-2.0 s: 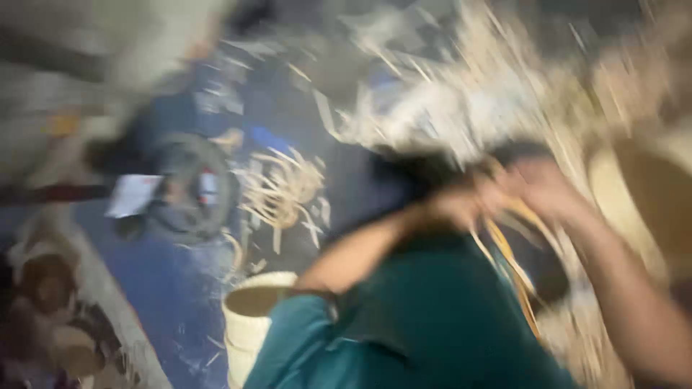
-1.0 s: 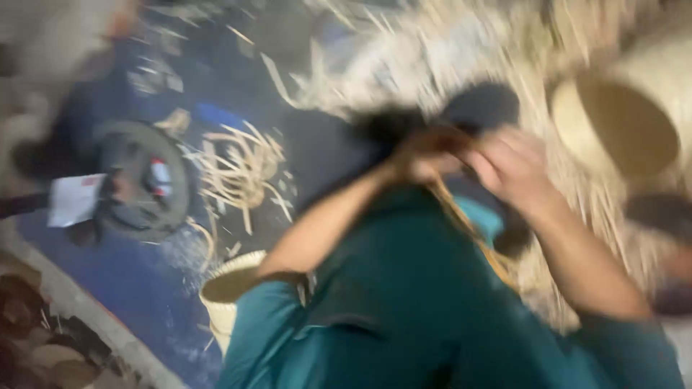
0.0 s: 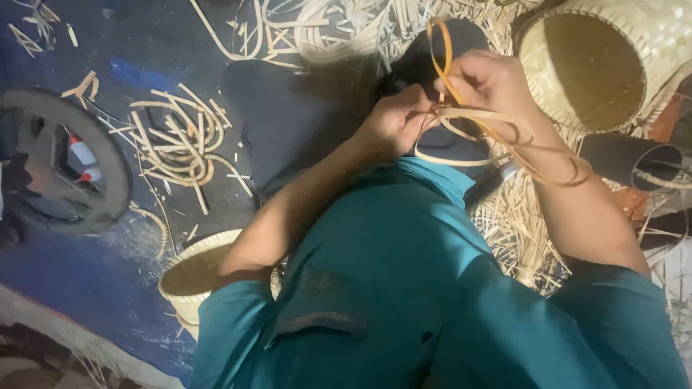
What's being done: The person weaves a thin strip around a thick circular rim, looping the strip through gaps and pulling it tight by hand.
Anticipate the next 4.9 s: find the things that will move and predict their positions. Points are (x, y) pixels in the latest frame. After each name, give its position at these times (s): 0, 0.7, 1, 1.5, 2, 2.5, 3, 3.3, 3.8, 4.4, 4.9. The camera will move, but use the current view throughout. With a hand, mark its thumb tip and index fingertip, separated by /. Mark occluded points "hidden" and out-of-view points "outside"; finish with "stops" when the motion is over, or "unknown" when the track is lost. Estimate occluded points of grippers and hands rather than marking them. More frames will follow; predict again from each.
thick U-shaped rattan rod: (441, 110) (442, 104) (443, 93) (440, 105) (436, 85) (459, 96) (449, 85) (452, 92) (449, 113) (456, 123) (462, 113)
thin orange binding strip: (476, 117) (489, 86) (485, 79) (488, 86) (461, 127) (472, 147) (480, 178) (460, 171) (470, 172) (476, 141) (523, 138)
left hand: (431, 116)/(433, 117) (421, 103)/(426, 103) (421, 98)/(424, 93) (421, 108)/(420, 100) (417, 94)/(419, 91) (441, 103)/(444, 100) (428, 95)/(432, 91) (435, 98)/(439, 95) (440, 121)/(440, 119) (440, 128)/(445, 116) (440, 115)/(449, 109)
right hand: (444, 84)/(448, 90) (519, 94)/(521, 88) (451, 158)/(505, 117) (581, 100)/(570, 116) (671, 109)/outside (471, 179)/(489, 169) (498, 218)/(497, 213) (543, 178)/(545, 161) (459, 132)/(453, 129) (446, 102)/(450, 108) (589, 118)/(559, 109)

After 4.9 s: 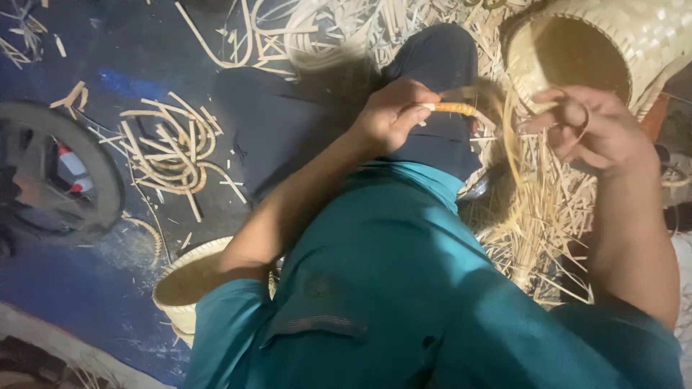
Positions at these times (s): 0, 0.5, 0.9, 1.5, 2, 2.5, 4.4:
thick U-shaped rattan rod: (447, 107) (440, 89) (432, 74) (440, 89) (437, 116) (452, 120) (445, 88)
thin orange binding strip: (508, 130) (438, 121) (457, 139) (429, 112) (469, 174) (492, 141) (446, 126)
left hand: (425, 109)/(434, 103) (423, 99)/(425, 92) (414, 93)/(418, 87) (419, 101)/(426, 94) (432, 122)/(430, 115) (437, 126)/(439, 113) (430, 108)/(428, 92)
right hand: (573, 107)/(543, 99) (491, 138)/(498, 115) (471, 176)/(482, 165) (448, 134)/(429, 117) (444, 114)/(442, 111) (446, 98)/(447, 103) (477, 146)/(493, 122)

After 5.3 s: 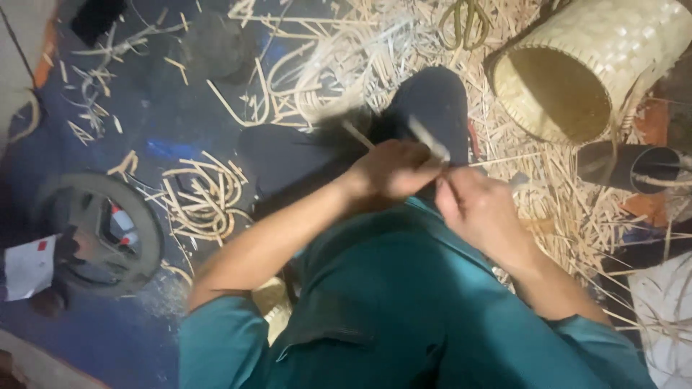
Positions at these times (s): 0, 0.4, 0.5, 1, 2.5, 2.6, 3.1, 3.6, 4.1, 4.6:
thick U-shaped rattan rod: (435, 147) (439, 104) (449, 105) (458, 119) (440, 102) (442, 106) (445, 121) (409, 68) (419, 77) (335, 25)
thin orange binding strip: (450, 171) (461, 202) (458, 168) (466, 166) (443, 124) (444, 125) (443, 107) (433, 100) (420, 103) (434, 123)
left hand: (423, 182)/(432, 170) (428, 119)/(431, 106) (439, 119)/(439, 108) (449, 130)/(448, 113) (421, 99)/(436, 97) (424, 103)/(439, 102) (428, 122)/(440, 116) (406, 93)/(414, 69) (396, 81)/(411, 71) (318, 46)/(325, 25)
right hand: (442, 182)/(448, 186) (454, 120)/(443, 116) (463, 122)/(454, 114) (475, 130)/(467, 124) (453, 130)/(447, 139) (451, 133)/(446, 146) (468, 103)/(468, 96) (446, 126)/(444, 126) (433, 107)/(420, 120) (487, 163)/(485, 151)

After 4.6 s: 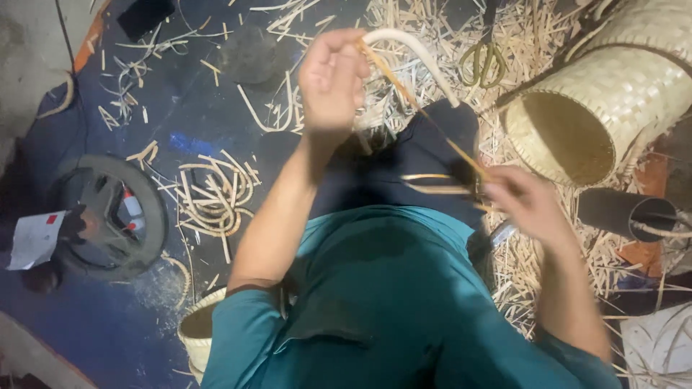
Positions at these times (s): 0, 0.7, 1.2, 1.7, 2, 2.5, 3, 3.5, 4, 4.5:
thick U-shaped rattan rod: (373, 37) (454, 91) (439, 108) (445, 131) (436, 126) (423, 131) (411, 126) (410, 134) (416, 129) (410, 129)
thin orange binding strip: (449, 140) (456, 117) (441, 130) (464, 186) (436, 111) (418, 143) (419, 149) (415, 145) (430, 125) (411, 132)
left hand: (355, 53)/(363, 36) (434, 99)/(446, 89) (421, 112)/(433, 104) (426, 131)/(439, 127) (423, 128)/(431, 128) (405, 133)/(417, 132) (390, 131)/(401, 122) (394, 137)/(406, 129) (407, 133)/(412, 126) (396, 135)/(407, 126)
right hand: (491, 186)/(489, 174) (460, 134)/(461, 120) (450, 146)/(438, 149) (450, 130)/(445, 133) (444, 110)/(447, 105) (428, 173)/(425, 148) (432, 172)/(418, 175) (427, 153)/(430, 168) (432, 129)/(438, 124) (441, 122)/(440, 127)

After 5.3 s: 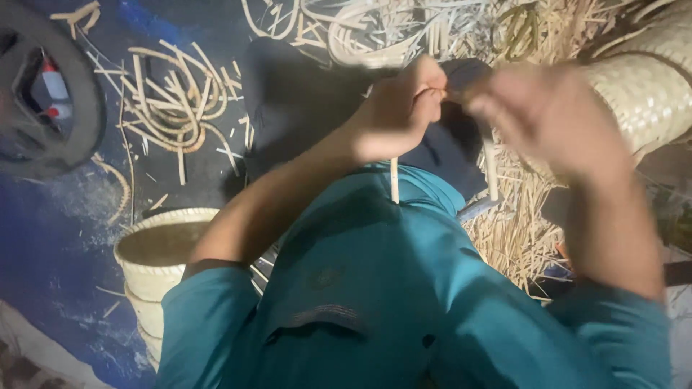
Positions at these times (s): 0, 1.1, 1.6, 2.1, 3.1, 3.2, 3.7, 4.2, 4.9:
thick U-shaped rattan rod: (446, 95) (449, 94) (433, 78) (445, 89) (431, 85) (430, 82) (428, 77) (432, 79) (433, 73)
thin orange binding strip: (463, 97) (454, 67) (434, 111) (455, 152) (438, 61) (436, 56) (424, 104) (445, 73) (446, 111)
left hand: (434, 92)/(439, 88) (435, 93)/(443, 92) (416, 81)/(423, 79) (429, 89)/(438, 85) (420, 85)/(428, 82) (417, 82)/(423, 81) (410, 77)/(420, 71) (413, 79)/(422, 76) (410, 75)/(424, 66)
right hand: (471, 107)/(484, 100) (471, 46)/(468, 50) (438, 141)/(430, 128) (443, 80)/(445, 94) (444, 51)/(444, 57) (454, 35)/(455, 40) (419, 128)/(414, 127) (460, 81)/(475, 72) (450, 130)/(447, 114)

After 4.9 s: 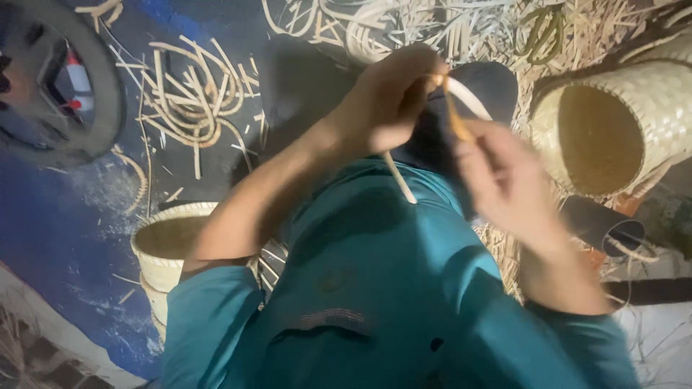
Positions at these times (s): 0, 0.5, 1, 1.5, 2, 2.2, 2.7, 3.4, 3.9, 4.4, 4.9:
thick U-shaped rattan rod: (447, 83) (432, 87) (430, 86) (414, 81) (424, 88) (421, 86) (413, 78) (411, 75) (405, 80) (421, 52) (445, 38)
thin orange binding strip: (457, 122) (429, 112) (434, 44) (405, 113) (432, 60) (438, 72) (407, 103) (404, 119) (405, 129) (431, 106) (446, 131)
left hand: (422, 84)/(438, 76) (418, 83)/(426, 76) (416, 83)/(416, 78) (402, 78)/(405, 79) (409, 86)/(415, 86) (403, 83)/(407, 81) (398, 79)/(409, 71) (391, 74)/(402, 67) (391, 83)/(398, 74) (399, 63)/(412, 46) (413, 78)/(436, 38)
right hand: (461, 142)/(458, 125) (437, 127)/(433, 133) (457, 10)/(455, 14) (411, 145)/(407, 136) (443, 50)/(442, 50) (454, 78)/(467, 69) (405, 131)/(397, 126) (409, 145)/(420, 144) (404, 148)/(418, 156) (433, 122)/(449, 128) (446, 155)/(453, 153)

